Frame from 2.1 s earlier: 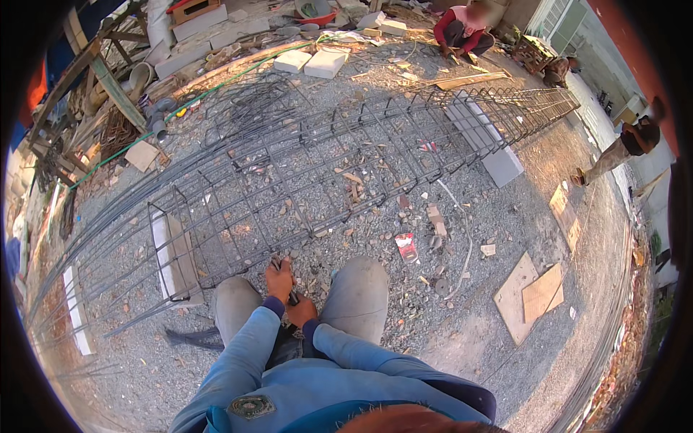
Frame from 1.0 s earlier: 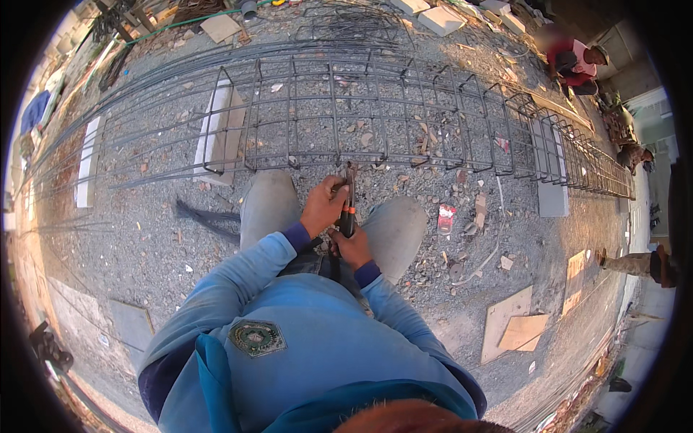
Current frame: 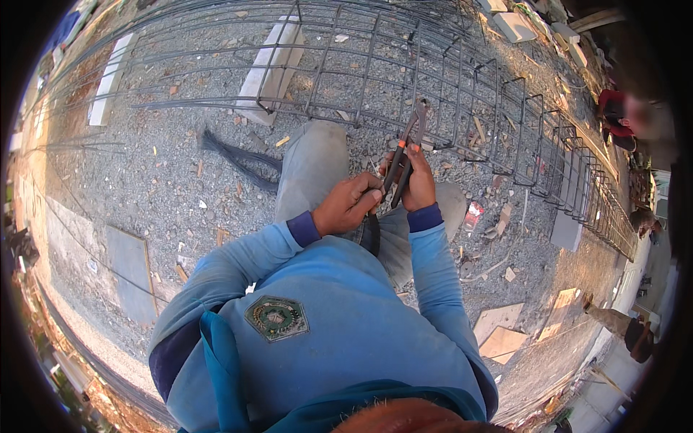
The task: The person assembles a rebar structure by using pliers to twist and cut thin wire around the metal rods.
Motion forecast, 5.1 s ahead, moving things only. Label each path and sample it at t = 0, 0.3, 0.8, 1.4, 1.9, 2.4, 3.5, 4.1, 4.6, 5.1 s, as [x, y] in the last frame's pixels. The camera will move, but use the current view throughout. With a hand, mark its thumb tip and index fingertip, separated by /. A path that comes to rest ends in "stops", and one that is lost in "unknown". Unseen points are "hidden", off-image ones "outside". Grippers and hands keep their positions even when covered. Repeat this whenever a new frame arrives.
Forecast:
pliers with black and orange handles: [407, 146] [358, 134] [351, 135] [354, 109] [321, 124] [326, 129] [413, 90] [403, 86] stops
thin tie wire: [388, 186] [377, 185] [353, 173] [331, 164] [321, 162] [318, 166] [335, 152] [365, 140] [368, 130] [386, 125]
left hand: [377, 194]/[378, 193] [365, 201]/[370, 203] [343, 183]/[347, 184] [321, 173]/[326, 174] [311, 165]/[318, 168] [309, 168]/[313, 171] [327, 163]/[334, 166] [355, 123]/[360, 123] [345, 74]/[351, 76] [387, 59]/[401, 71]
right hand: [413, 147]/[401, 144] [353, 143]/[351, 140] [349, 141]/[346, 139] [345, 110]/[346, 110] [321, 130]/[319, 129] [315, 138]/[311, 136] [421, 104]/[417, 82] [366, 150]/[363, 148] [395, 179]/[387, 179] [413, 154]/[418, 131]

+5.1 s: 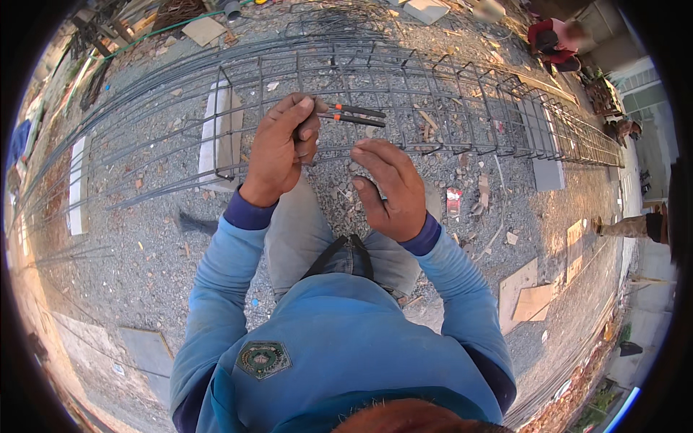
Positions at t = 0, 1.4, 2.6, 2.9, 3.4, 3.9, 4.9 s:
thin tie wire: [325, 159] [329, 207] [321, 153] [322, 157] [313, 159] [313, 152] [313, 159]
left hand: [302, 101]/[320, 105] [314, 211]/[323, 205] [339, 163]/[327, 154] [326, 169]/[327, 167] [307, 164]/[307, 163] [306, 147]/[305, 144] [313, 153]/[307, 156]
right hand: [358, 175]/[353, 153] [459, 243]/[463, 240] [349, 128]/[352, 127] [329, 140]/[335, 138] [318, 161]/[321, 152] [313, 162]/[319, 157] [313, 166]/[320, 164]

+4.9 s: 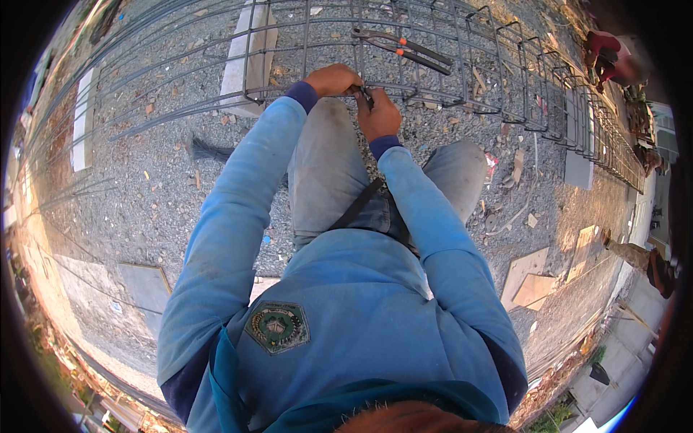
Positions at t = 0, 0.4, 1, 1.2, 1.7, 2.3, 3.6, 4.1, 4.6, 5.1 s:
pliers with black and orange handles: [402, 48] [402, 48] [402, 48] [402, 48] [401, 50] [364, 144] [367, 148] stops
left hand: [362, 84]/[352, 87] [361, 99]/[349, 90] [354, 88]/[359, 83] [359, 99]/[354, 83] [365, 100]/[352, 84] [356, 98]/[354, 82] [355, 102]/[356, 82] [365, 106]/[369, 111] [380, 113]/[374, 118] [380, 118]/[367, 125]
right hand: [360, 98]/[368, 97] [352, 113]/[352, 108] [362, 105]/[365, 108] [365, 109]/[372, 105] [410, 69]/[415, 55] [372, 159]/[358, 144] [351, 158]/[352, 163] [363, 158]/[353, 166] [350, 172]/[364, 165] [358, 175]/[352, 173]

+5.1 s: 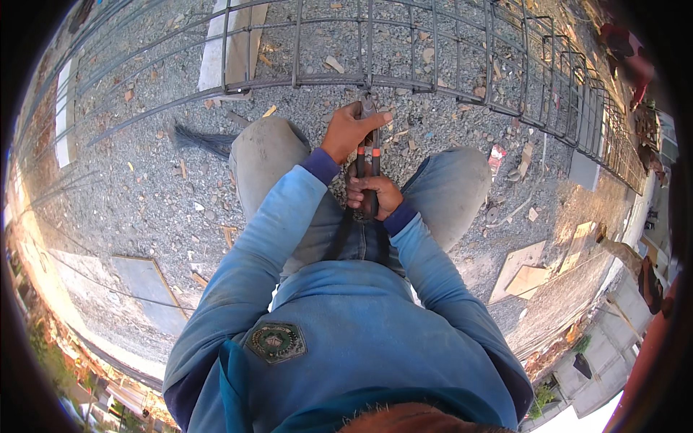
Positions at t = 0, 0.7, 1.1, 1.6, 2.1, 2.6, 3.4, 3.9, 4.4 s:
left hand: [387, 113]/[370, 118] [351, 83]/[360, 70] [354, 83]/[361, 70] [367, 90]/[357, 73] [390, 117]/[387, 131] [387, 113]/[384, 120] [394, 102]/[391, 115] [394, 99]/[393, 115] [389, 101]/[382, 118]
right hand: [358, 178]/[351, 175] [369, 170]/[361, 157] [354, 167]/[351, 170] [368, 168]/[356, 176] [359, 182]/[374, 167] [360, 174]/[368, 165] [354, 180]/[355, 182] [375, 185]/[369, 184] [360, 166]/[374, 159]

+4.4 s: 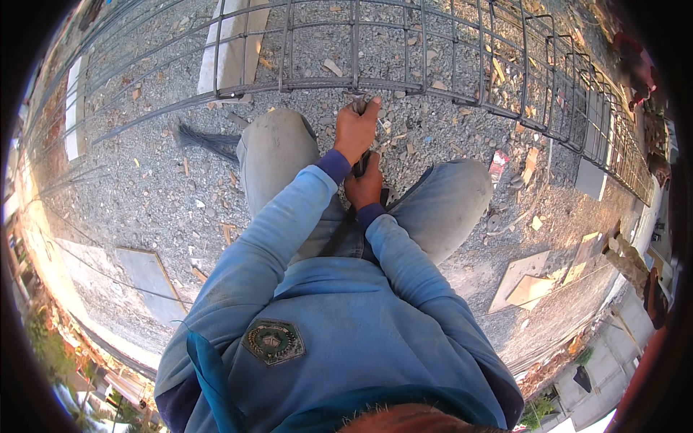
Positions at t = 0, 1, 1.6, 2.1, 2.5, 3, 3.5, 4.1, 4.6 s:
pliers with black and orange handles: [361, 154] [356, 152] [376, 154] [375, 154] [380, 158] [364, 147] [371, 149] [371, 151] [399, 128]
left hand: [379, 103]/[372, 120] [379, 117]/[382, 116] [382, 102]/[385, 122] [381, 101]/[382, 121] [380, 99]/[386, 122] [376, 106]/[370, 122] [386, 115]/[390, 119] [379, 100]/[385, 117] [393, 84]/[401, 88]
right hand: [352, 168]/[366, 161] [349, 170]/[351, 164] [394, 179]/[396, 169] [435, 189]/[424, 185] [385, 188]/[414, 160] [349, 154]/[361, 140] [359, 168]/[359, 175] [360, 181]/[357, 185] [421, 174]/[414, 170]

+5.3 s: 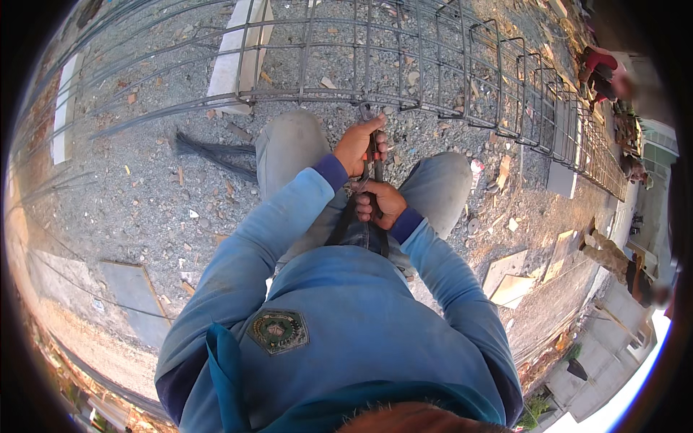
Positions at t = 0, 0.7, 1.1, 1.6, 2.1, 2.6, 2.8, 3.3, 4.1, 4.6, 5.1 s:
pliers with black and orange handles: [372, 156] [398, 165] [398, 174] [376, 178] [395, 177] [389, 106] [404, 77] stops
thin tie wire: [363, 103] [374, 113] [375, 122] [353, 131] [362, 129] [268, 95] [270, 101] [335, 91] [314, 94] [308, 94] [310, 89]
left hand: [382, 118]/[387, 130] [371, 116]/[379, 116] [370, 130]/[372, 127] [345, 136]/[348, 128] [351, 132]/[358, 131] [255, 100]/[266, 96] [260, 107]/[271, 104] [309, 90]/[318, 87] [316, 110]/[309, 103] [304, 116]/[299, 109] [299, 96]/[306, 109]
right hand: [359, 185]/[359, 191] [409, 184]/[375, 196] [404, 194]/[369, 195] [374, 201]/[358, 186] [385, 196]/[367, 175] [399, 126]/[405, 100] [412, 93]/[420, 69] [362, 82]/[351, 102] [323, 76]/[331, 75] [310, 81]/[319, 82] [314, 77]/[322, 76]

